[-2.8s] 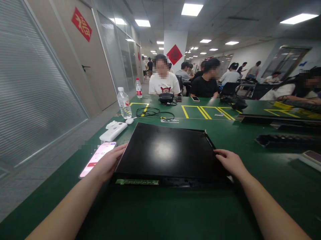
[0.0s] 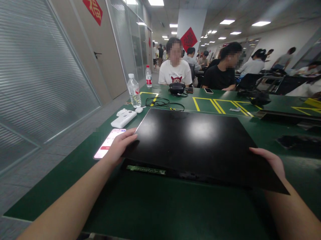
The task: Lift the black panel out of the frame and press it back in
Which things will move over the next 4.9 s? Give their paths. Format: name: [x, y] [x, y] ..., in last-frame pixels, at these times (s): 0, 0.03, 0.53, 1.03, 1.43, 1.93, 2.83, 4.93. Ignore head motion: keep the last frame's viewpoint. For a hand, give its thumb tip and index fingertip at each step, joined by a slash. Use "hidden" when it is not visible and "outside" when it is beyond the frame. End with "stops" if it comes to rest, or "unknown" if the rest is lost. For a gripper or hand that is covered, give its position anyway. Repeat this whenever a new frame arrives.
black flat panel: [193, 141] [193, 141] [223, 137] [253, 133] [270, 138] [265, 138] [257, 139] [256, 138]
left hand: [141, 135]/[141, 131] [141, 135]/[141, 131] [135, 128]/[147, 132] [134, 129]/[144, 131] [146, 144]/[150, 138] [153, 173]/[159, 153] [152, 178]/[160, 153] [149, 144]/[149, 142]

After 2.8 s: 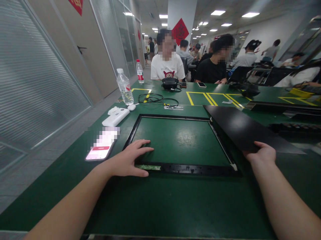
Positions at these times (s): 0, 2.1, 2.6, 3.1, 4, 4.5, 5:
black flat panel: [247, 129] [246, 128] [249, 124] [226, 127] [179, 135] [167, 130] [165, 130]
left hand: [147, 175]/[154, 150] [143, 142]/[143, 139] [138, 135]/[142, 140] [129, 127]/[135, 129] [119, 128]/[124, 123] [113, 127]/[119, 121] [117, 128]/[125, 119]
right hand: [251, 142]/[257, 140] [252, 143]/[259, 141] [256, 137]/[264, 135] unknown

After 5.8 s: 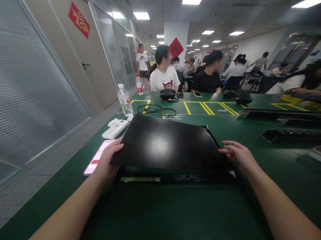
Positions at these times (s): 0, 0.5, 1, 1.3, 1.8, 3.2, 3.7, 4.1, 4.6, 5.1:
right hand: [224, 146]/[222, 143] [224, 147]/[222, 145] [224, 147]/[221, 146] [223, 148]/[221, 146] [222, 148]/[220, 148] [221, 149]/[219, 150] stops

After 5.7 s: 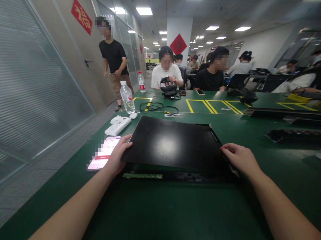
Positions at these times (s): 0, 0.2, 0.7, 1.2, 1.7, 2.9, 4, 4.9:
left hand: [133, 142]/[135, 136] [134, 142]/[135, 136] [134, 142]/[135, 136] [134, 142]/[135, 135] [137, 143]/[136, 139] [139, 150]/[136, 146] stops

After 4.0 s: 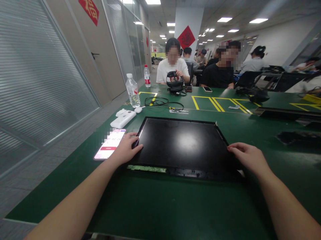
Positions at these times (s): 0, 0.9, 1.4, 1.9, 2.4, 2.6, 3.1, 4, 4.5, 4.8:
left hand: [143, 145]/[142, 141] [143, 145]/[142, 141] [145, 149]/[144, 139] [141, 163]/[147, 143] [141, 162]/[148, 148] [141, 162]/[147, 149] [142, 162]/[147, 148] [136, 143]/[142, 140] [136, 145]/[142, 139] [136, 143]/[142, 137]

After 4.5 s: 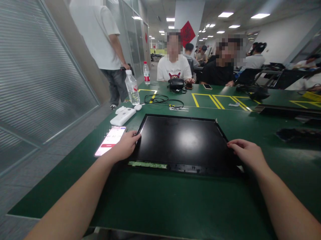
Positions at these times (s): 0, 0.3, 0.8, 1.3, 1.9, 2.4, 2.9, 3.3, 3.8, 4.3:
left hand: [137, 142]/[143, 136] [136, 140]/[142, 134] [137, 140]/[139, 138] [136, 138]/[140, 136] [137, 131]/[137, 126] [138, 132]/[138, 126] [141, 133]/[138, 127] [145, 135]/[144, 130] [143, 141]/[147, 131] [139, 136]/[144, 130]

